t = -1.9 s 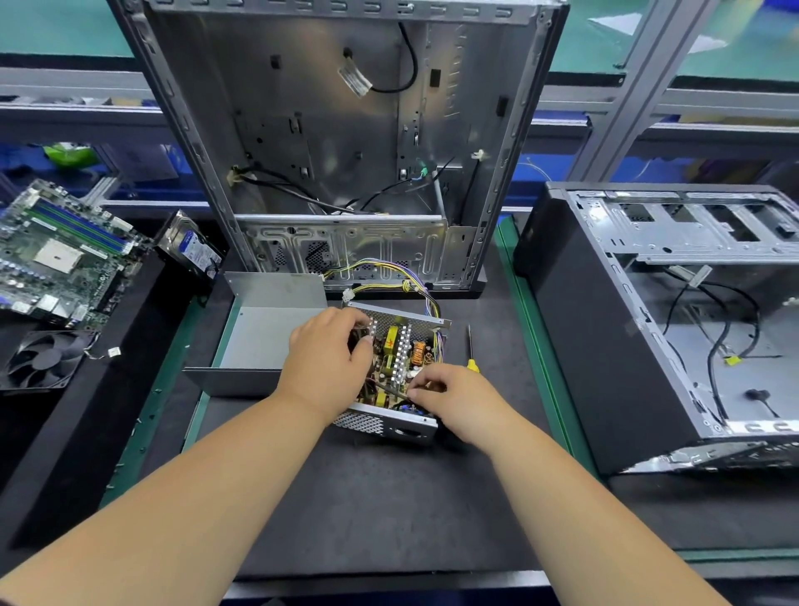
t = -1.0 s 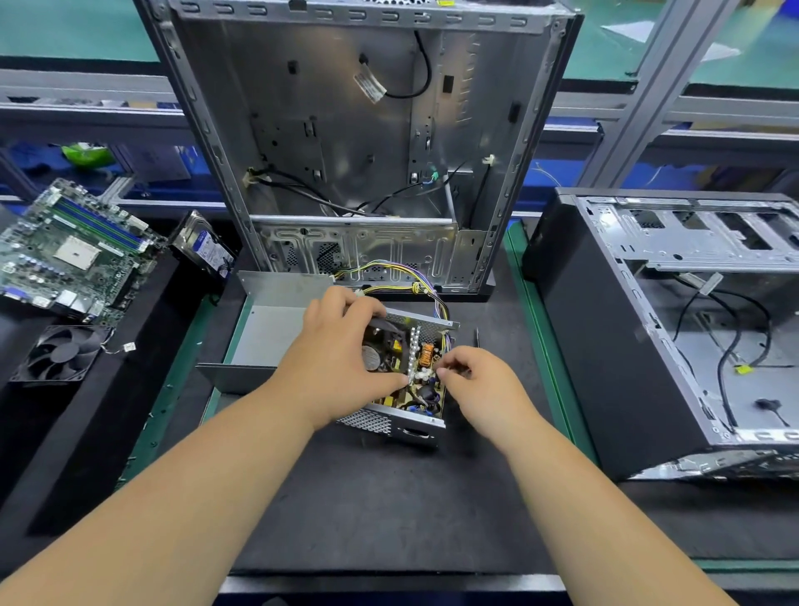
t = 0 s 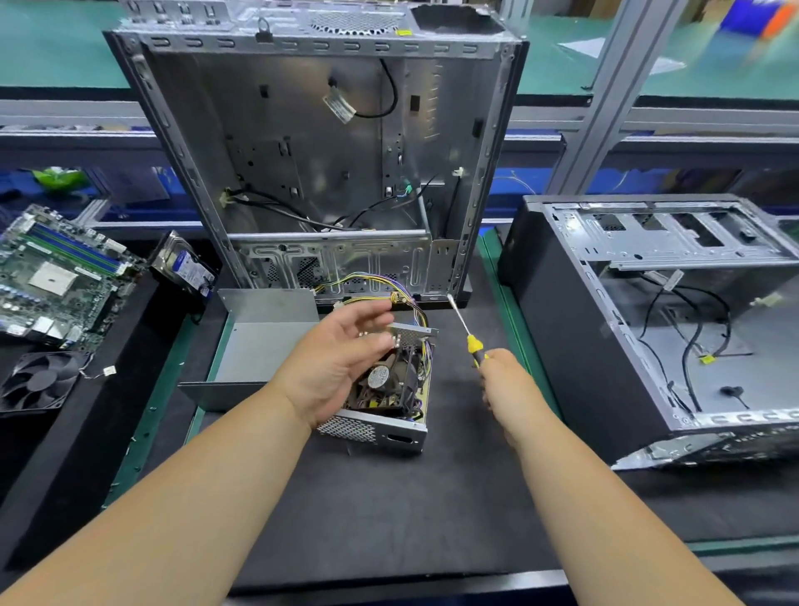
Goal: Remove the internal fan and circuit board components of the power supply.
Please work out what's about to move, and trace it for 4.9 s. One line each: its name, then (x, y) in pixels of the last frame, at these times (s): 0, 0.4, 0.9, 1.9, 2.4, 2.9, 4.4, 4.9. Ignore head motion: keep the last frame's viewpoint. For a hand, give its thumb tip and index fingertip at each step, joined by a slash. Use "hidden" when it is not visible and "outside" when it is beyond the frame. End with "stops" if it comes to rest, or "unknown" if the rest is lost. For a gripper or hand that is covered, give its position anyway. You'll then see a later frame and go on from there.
open power supply unit with circuit board: (377, 397) (377, 397) (335, 376) (331, 380) (356, 385) (342, 395) (338, 405) (334, 403)
black power supply fan: (383, 379) (389, 377) (411, 357) (411, 371) (432, 367) (384, 365) stops
yellow and black screwdriver: (476, 347) (451, 353) (413, 324) (328, 353) (403, 341) (272, 358) (227, 449) (224, 451)
left hand: (387, 335)/(392, 307) (330, 332)/(349, 315) (326, 335)/(331, 306) (341, 327)/(338, 320) (331, 348)/(336, 342) (314, 379)/(326, 342) (352, 451)/(352, 443) (360, 457)/(347, 444)
right hand: (475, 356)/(478, 371) (434, 351)/(444, 381) (444, 350)/(463, 360) (384, 443)/(413, 384) (443, 415)/(465, 358) (402, 347)/(409, 342) (362, 407)/(355, 404) (353, 392)/(368, 391)

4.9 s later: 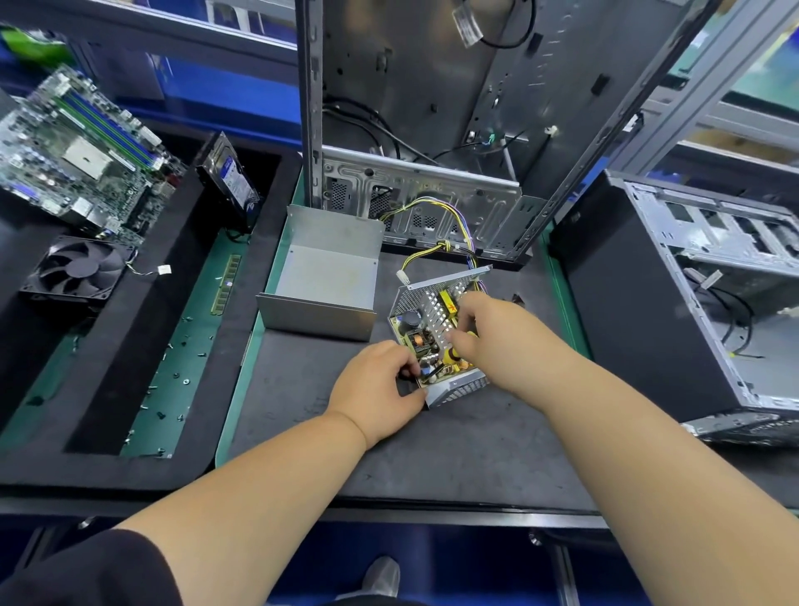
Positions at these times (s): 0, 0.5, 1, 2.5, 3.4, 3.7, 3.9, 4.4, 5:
yellow and black screwdriver: (459, 350) (462, 345) (462, 337) (455, 353) (466, 334) stops
left hand: (424, 394)/(417, 380) (425, 392)/(415, 379) (421, 397)/(419, 379) (402, 396)/(416, 373) (406, 397)/(418, 377) stops
right hand: (448, 330)/(465, 332) (457, 356)/(453, 352) (450, 333)/(467, 334) (452, 324)/(472, 323) (453, 339)/(459, 330) (441, 328)/(463, 328) (449, 345)/(449, 339) (449, 330)/(461, 323) (453, 330)/(455, 324)

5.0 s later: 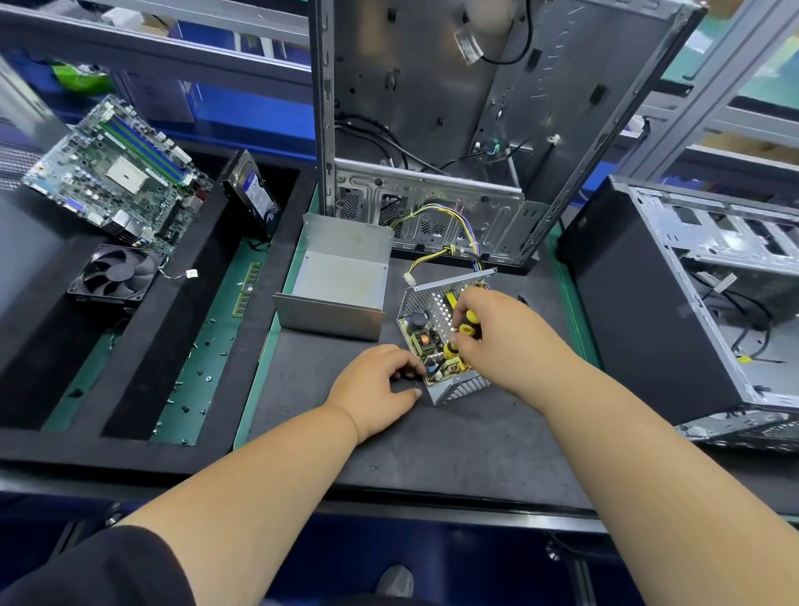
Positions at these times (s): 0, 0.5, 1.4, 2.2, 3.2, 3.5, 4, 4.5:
right hand: (456, 328)/(457, 322) (450, 326)/(458, 317) (439, 322)/(463, 331) (456, 330)/(462, 321) (461, 333)/(461, 323) (442, 323)/(463, 328) stops

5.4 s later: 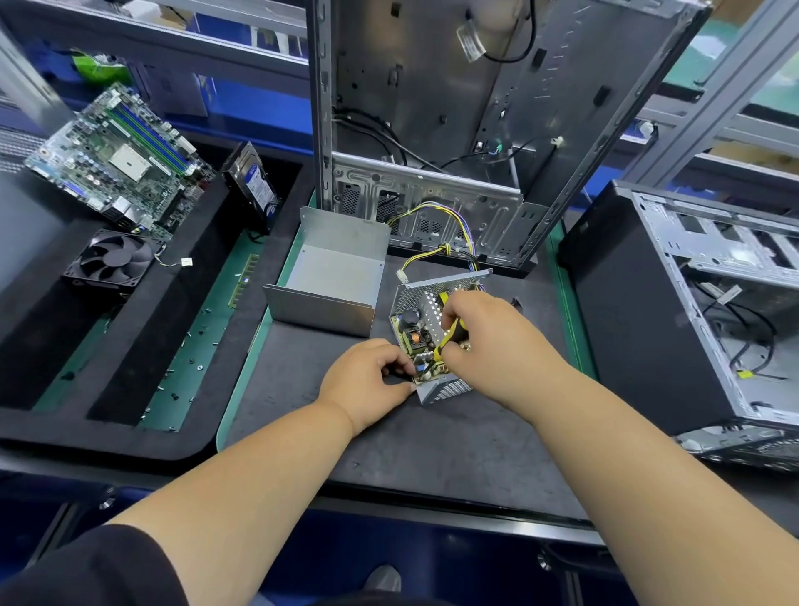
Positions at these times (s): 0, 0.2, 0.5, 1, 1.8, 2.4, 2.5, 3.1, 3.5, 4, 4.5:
open power supply unit with circuit board: (432, 336) (432, 338) (432, 337) (436, 338) (445, 338) (450, 334) stops
yellow and black screwdriver: (451, 335) (454, 333) (450, 335) (459, 335) (478, 340) (552, 341) (548, 349) (527, 366) (506, 382) stops
left hand: (412, 388)/(415, 377) (412, 388)/(415, 378) (413, 388)/(414, 377) (416, 394)/(416, 378) (415, 381)/(416, 380) (407, 356)/(406, 354) (411, 355)/(415, 348) (271, 292)/(272, 296) (191, 338)/(198, 329) outside outside
right hand: (450, 339)/(448, 328) (429, 320)/(455, 326) (449, 337)/(450, 325) (450, 316)/(463, 320) (482, 315)/(492, 322) (561, 356)/(564, 370) (551, 360)/(561, 368) (496, 270)/(499, 259) (251, 270)/(248, 262) outside outside

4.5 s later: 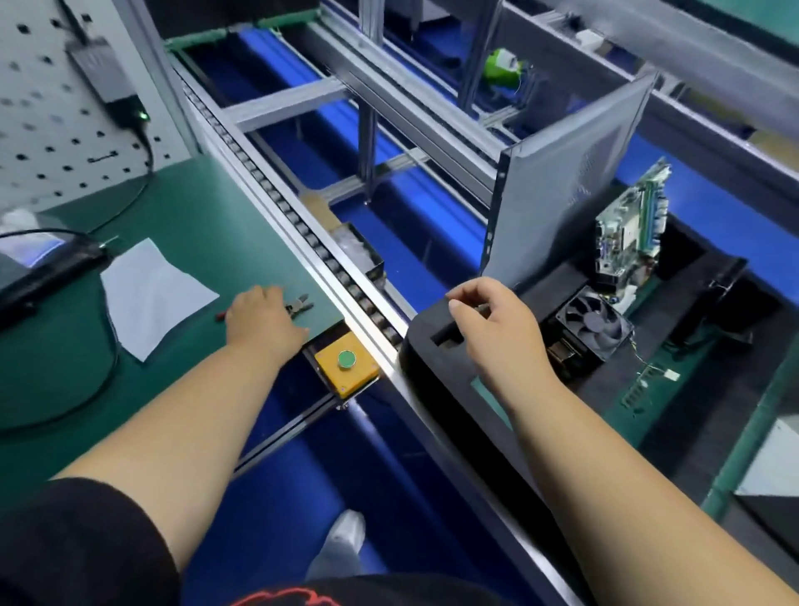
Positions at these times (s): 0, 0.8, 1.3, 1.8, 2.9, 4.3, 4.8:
red-handled cutting pliers: (287, 310) (317, 256) (601, 303) outside outside hidden hidden
left hand: (306, 329)/(276, 298) (333, 272)/(318, 264) (572, 295)/(548, 282) outside outside outside outside
right hand: (457, 302)/(448, 301) (407, 280)/(400, 278) (528, 327)/(546, 276) outside outside outside outside

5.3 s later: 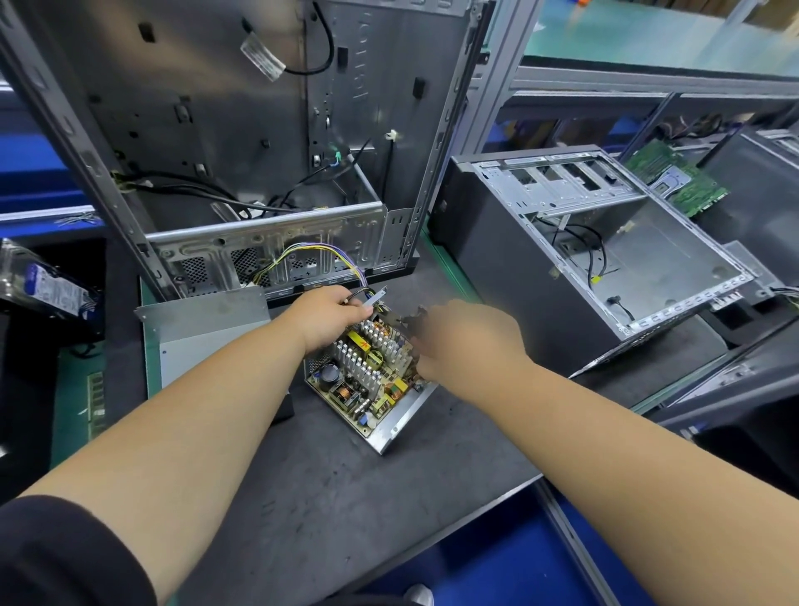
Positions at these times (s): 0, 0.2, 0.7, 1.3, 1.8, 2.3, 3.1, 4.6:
open power supply unit with circuit board: (370, 372) (371, 373) (371, 374) (371, 375) (371, 375) (372, 375) (375, 373) (327, 415)
red-handled cutting pliers: (416, 325) (438, 315) (450, 299) (429, 286) (445, 320) (445, 320) (445, 320) hidden
left hand: (372, 306)/(356, 318) (363, 288)/(362, 307) (365, 284)/(369, 301) (365, 296)/(364, 302) (368, 307)/(347, 315) (363, 303)/(345, 306) (356, 290)/(358, 292) outside
right hand: (416, 346)/(436, 325) (435, 324)/(460, 329) (444, 315)/(467, 306) (418, 289)/(417, 282) (389, 303)/(377, 295) (380, 303)/(372, 299) (382, 282)/(374, 279) outside

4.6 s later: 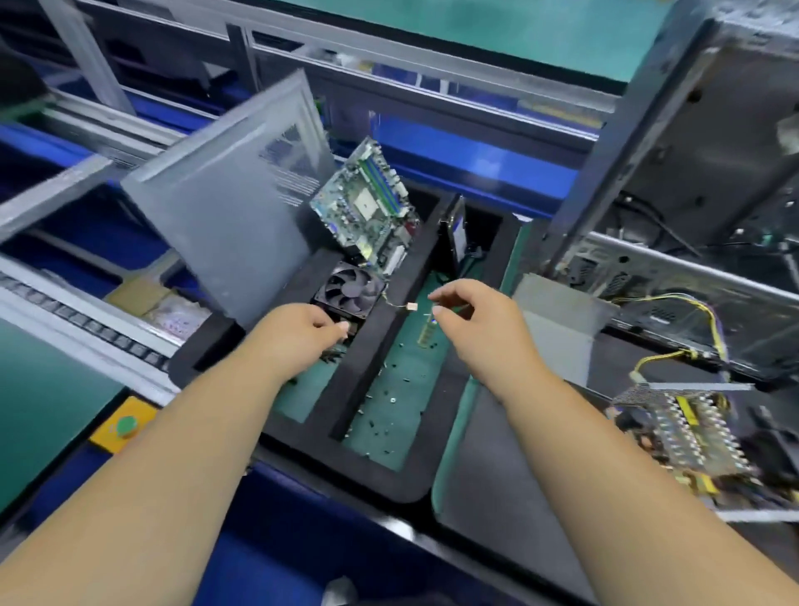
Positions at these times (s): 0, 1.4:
open power supply unit with circuit board: (693, 447) (756, 485)
left hand: (348, 324)/(337, 343) (627, 388)/(635, 383)
right hand: (437, 305)/(430, 304) (790, 407)/(773, 401)

